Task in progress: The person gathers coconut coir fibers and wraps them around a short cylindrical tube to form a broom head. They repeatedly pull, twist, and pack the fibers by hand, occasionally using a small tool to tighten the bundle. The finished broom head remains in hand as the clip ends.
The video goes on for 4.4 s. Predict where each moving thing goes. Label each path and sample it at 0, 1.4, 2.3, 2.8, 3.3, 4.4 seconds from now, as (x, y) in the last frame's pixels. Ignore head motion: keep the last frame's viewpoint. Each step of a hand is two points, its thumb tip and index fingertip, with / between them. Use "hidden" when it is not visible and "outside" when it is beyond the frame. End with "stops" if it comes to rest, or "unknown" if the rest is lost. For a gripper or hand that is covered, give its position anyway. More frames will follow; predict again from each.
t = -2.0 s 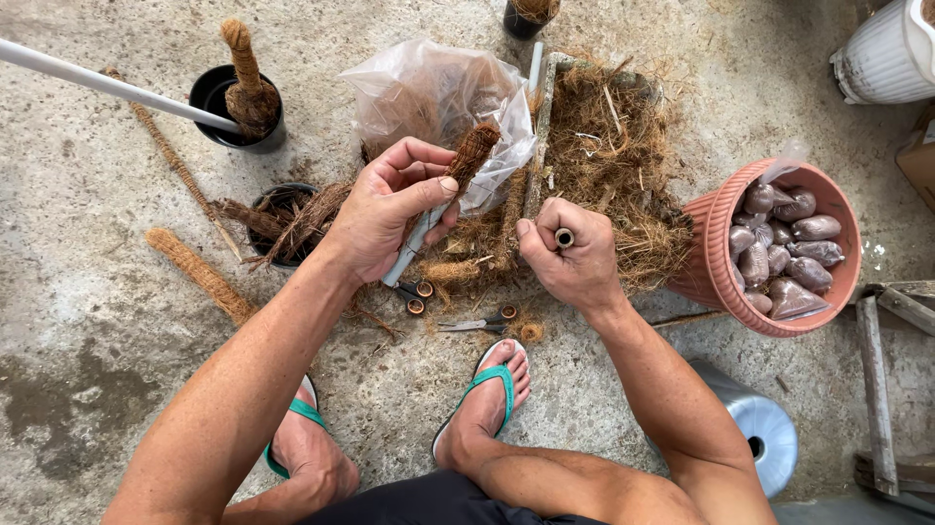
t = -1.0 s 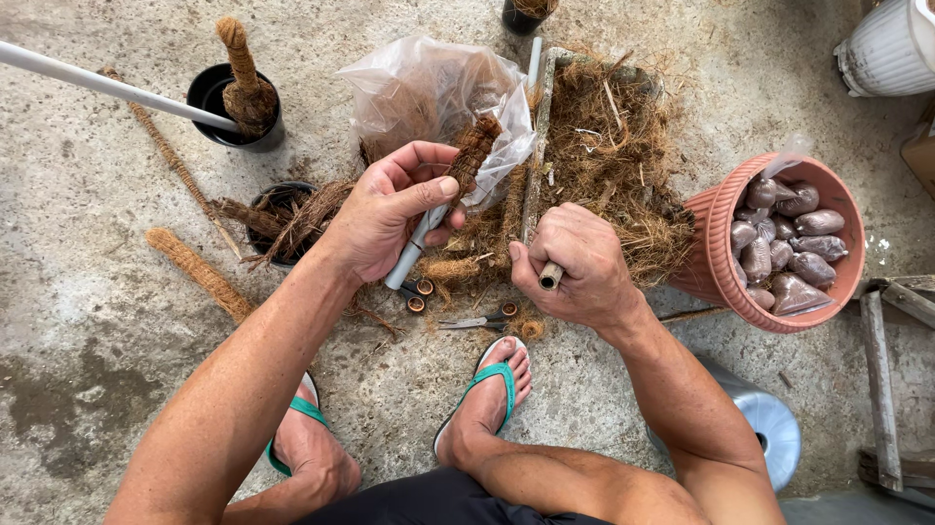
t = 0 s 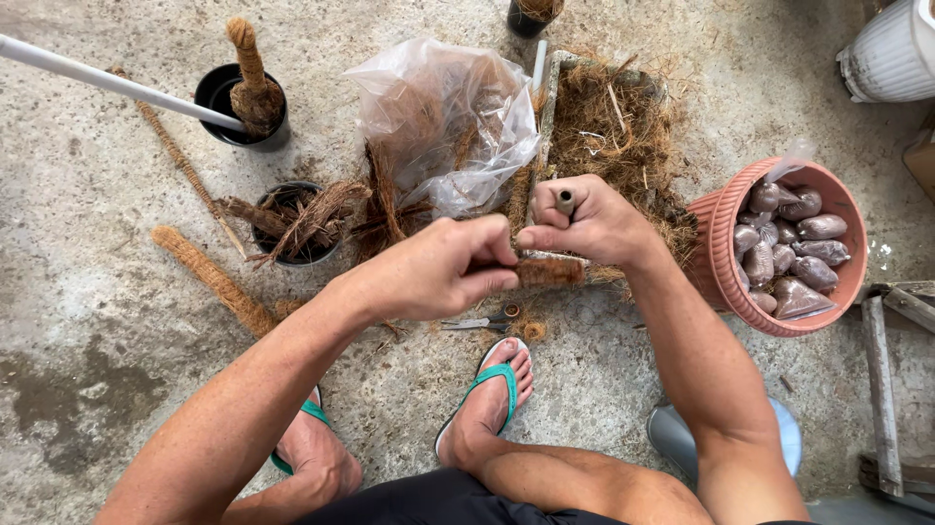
gray pipe partly wrapped in coir: (504, 270) (498, 176) (492, 163) (444, 126) (418, 156) (492, 186)
thread spool with cardboard tube core: (565, 203) (567, 226) (552, 166) (498, 106) (474, 126) (550, 152)
left hand: (512, 286)/(500, 265) (507, 197)/(495, 160) (487, 177)/(496, 143) (445, 140)/(472, 151) (388, 176)/(417, 137) (408, 226)/(400, 225)
right hand: (520, 238)/(564, 225) (540, 217)/(543, 212) (512, 158)/(499, 155) (447, 112)/(448, 132) (431, 120)/(422, 132) (517, 144)/(502, 154)

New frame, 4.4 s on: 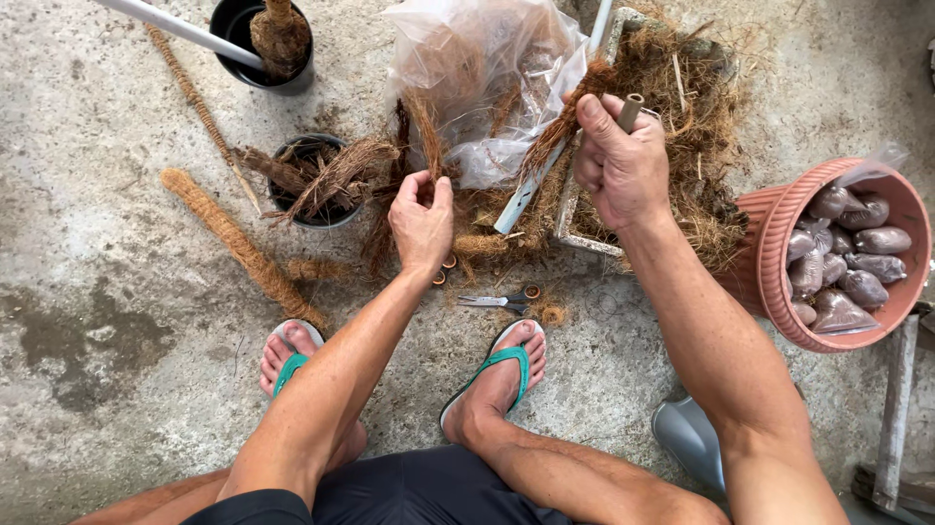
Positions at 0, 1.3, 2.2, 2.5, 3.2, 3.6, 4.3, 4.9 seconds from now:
gray pipe partly wrapped in coir: (552, 149) (565, 137) (568, 137) (572, 134) (586, 122) (587, 124) (601, 113) (611, 106)
thread spool with cardboard tube core: (627, 118) (644, 109) (643, 112) (650, 110) (665, 107) (670, 110) (682, 105) (690, 103)
long tuft of brown coir fibers: (430, 153) (482, 117) (455, 112) (450, 113) (462, 119) (458, 107) (480, 102) (566, 128)
left hand: (443, 179)/(433, 176) (478, 139)/(479, 135) (451, 134)/(459, 128) (455, 134)/(471, 96) (459, 161)/(459, 69) (463, 158)/(467, 83) (472, 147)/(493, 95) (509, 184)/(543, 147)
right hand: (591, 104)/(568, 113) (600, 101)/(579, 109) (600, 100)/(582, 121) (609, 99)/(584, 112) (625, 87)/(608, 116) (623, 94)/(602, 110) (640, 90)/(618, 110) (654, 80)/(628, 82)

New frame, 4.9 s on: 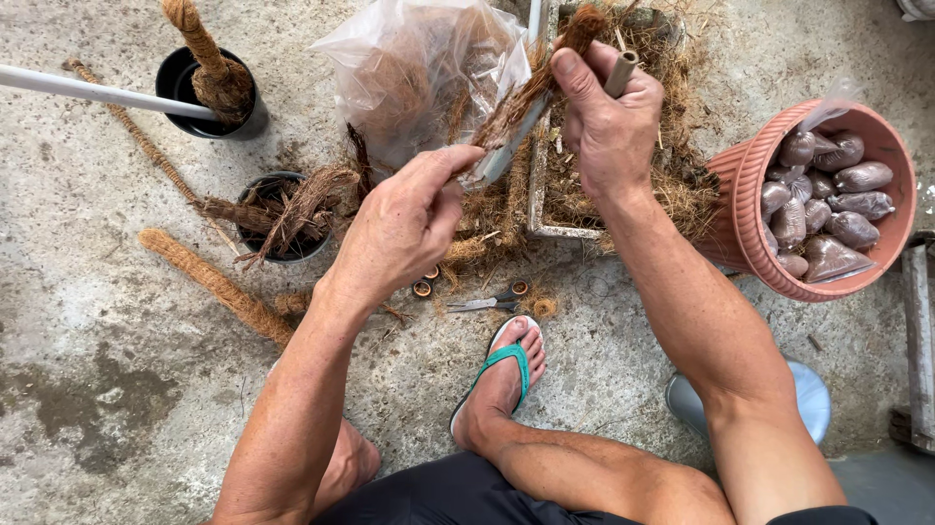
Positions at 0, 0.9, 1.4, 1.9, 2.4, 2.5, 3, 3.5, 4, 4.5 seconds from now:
gray pipe partly wrapped in coir: (541, 95) (547, 85) (523, 101) (486, 135) (482, 140) (479, 145) (480, 147) (480, 148) (475, 153) (496, 133)
thread spool with cardboard tube core: (618, 79) (624, 84) (593, 102) (552, 132) (549, 135) (546, 137) (545, 135) (545, 134) (541, 139) (562, 123)
long tuft of brown coir fibers: (497, 125) (468, 173) (454, 184) (458, 172) (470, 176) (474, 173) (474, 162) (477, 161) (478, 163) (489, 173)
left hand: (449, 190)/(474, 149) (441, 193)/(454, 165) (436, 184)/(425, 179) (475, 173)/(471, 156) (476, 190)/(467, 148) (476, 187)/(463, 148) (469, 175)/(442, 145) (474, 177)/(440, 146) (471, 177)/(433, 144) (485, 189)/(455, 146)
right hand: (574, 63)/(555, 68) (573, 61)/(570, 58) (536, 82)/(539, 80) (488, 121)/(493, 96) (484, 126)/(492, 109) (483, 131)/(490, 108) (480, 128)/(501, 148) (484, 126)/(489, 137) (483, 135)/(500, 159) (503, 116)/(501, 110)

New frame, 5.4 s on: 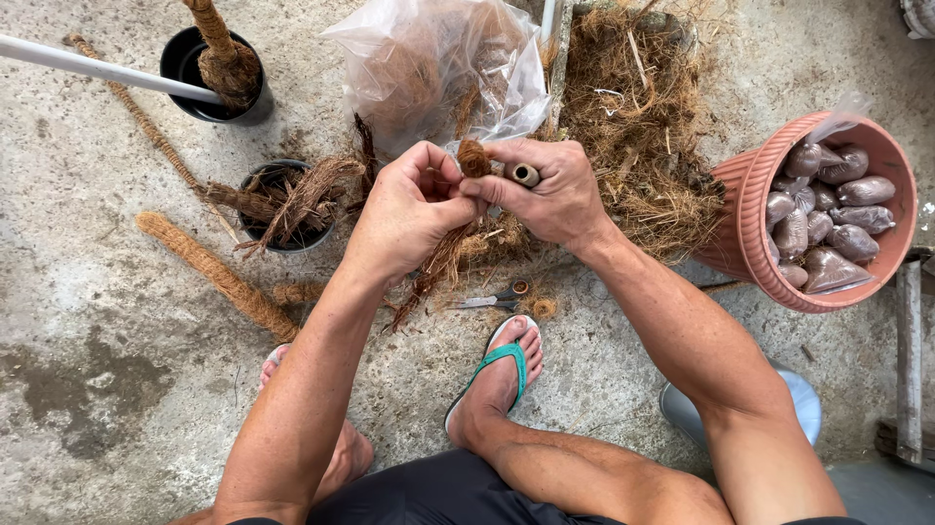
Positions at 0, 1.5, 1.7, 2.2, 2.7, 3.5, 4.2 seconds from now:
gray pipe partly wrapped in coir: (470, 182) (497, 160) (497, 161) (495, 161) (488, 158) (487, 153) (496, 156)
thread spool with cardboard tube core: (522, 175) (564, 141) (566, 141) (565, 139) (559, 144) (547, 158) (557, 157)
long tuft of brown coir fibers: (450, 241) (496, 189) (496, 189) (491, 186) (485, 178) (484, 173) (491, 174)
left hand: (477, 201)/(457, 183) (492, 180)/(464, 147) (492, 183)/(465, 150) (501, 188)/(498, 151) (492, 184)/(496, 141) (483, 185)/(489, 146) (483, 187)/(503, 150)
right hand: (473, 189)/(472, 156) (506, 143)/(511, 147) (509, 141)/(512, 143) (509, 141)/(503, 137) (520, 174)/(505, 122) (503, 197)/(506, 134) (502, 197)/(513, 121)

